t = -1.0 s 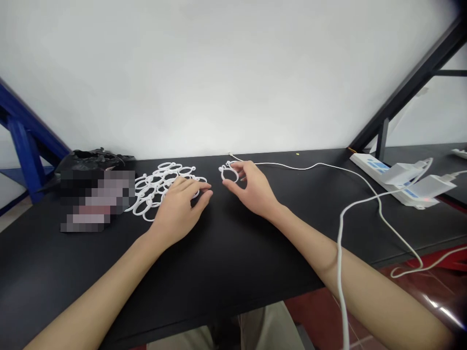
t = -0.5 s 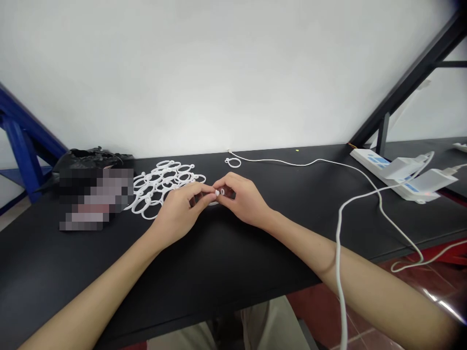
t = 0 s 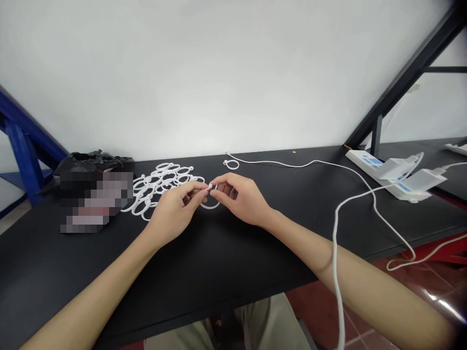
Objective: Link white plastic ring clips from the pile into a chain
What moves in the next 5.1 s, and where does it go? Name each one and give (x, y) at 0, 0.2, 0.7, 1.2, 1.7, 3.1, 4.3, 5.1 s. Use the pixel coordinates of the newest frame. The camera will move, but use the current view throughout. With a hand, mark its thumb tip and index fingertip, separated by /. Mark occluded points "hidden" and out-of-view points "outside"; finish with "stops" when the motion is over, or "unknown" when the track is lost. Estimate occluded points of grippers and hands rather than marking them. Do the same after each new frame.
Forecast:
white plastic ring clip: (210, 198) (207, 203) (212, 201) (201, 189) hidden hidden hidden hidden
white plastic ring clip: (232, 164) (232, 164) (232, 164) (232, 164) (233, 175) (209, 201) hidden hidden
left hand: (208, 192)/(209, 193) (208, 192)/(209, 195) (217, 203)/(214, 191) (206, 194)/(204, 179) (175, 184)/(172, 167) (213, 205)/(211, 192) (182, 178)/(174, 165) (220, 219)/(222, 209)
right hand: (212, 193)/(211, 187) (211, 196)/(207, 190) (212, 191)/(216, 197) (218, 183)/(220, 174) (233, 180)/(229, 181) (206, 192)/(210, 194) (208, 196)/(209, 200) (227, 193)/(228, 185)

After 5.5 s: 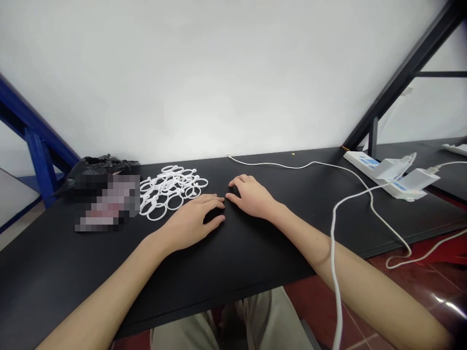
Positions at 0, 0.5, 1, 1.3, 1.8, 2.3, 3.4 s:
white plastic ring clip: hidden hidden hidden hidden (214, 189) (218, 200) (230, 185)
left hand: (223, 218)/(226, 209) (197, 188)/(199, 189) (179, 185)/(180, 184) (182, 184)/(183, 184) (209, 199)/(214, 200) (215, 197)/(207, 215) (202, 190)/(202, 190)
right hand: (229, 194)/(231, 186) (228, 196)/(229, 187) (228, 197)/(229, 188) (227, 198)/(228, 188) (220, 192)/(215, 184) (216, 206)/(219, 202) (221, 188)/(232, 195)

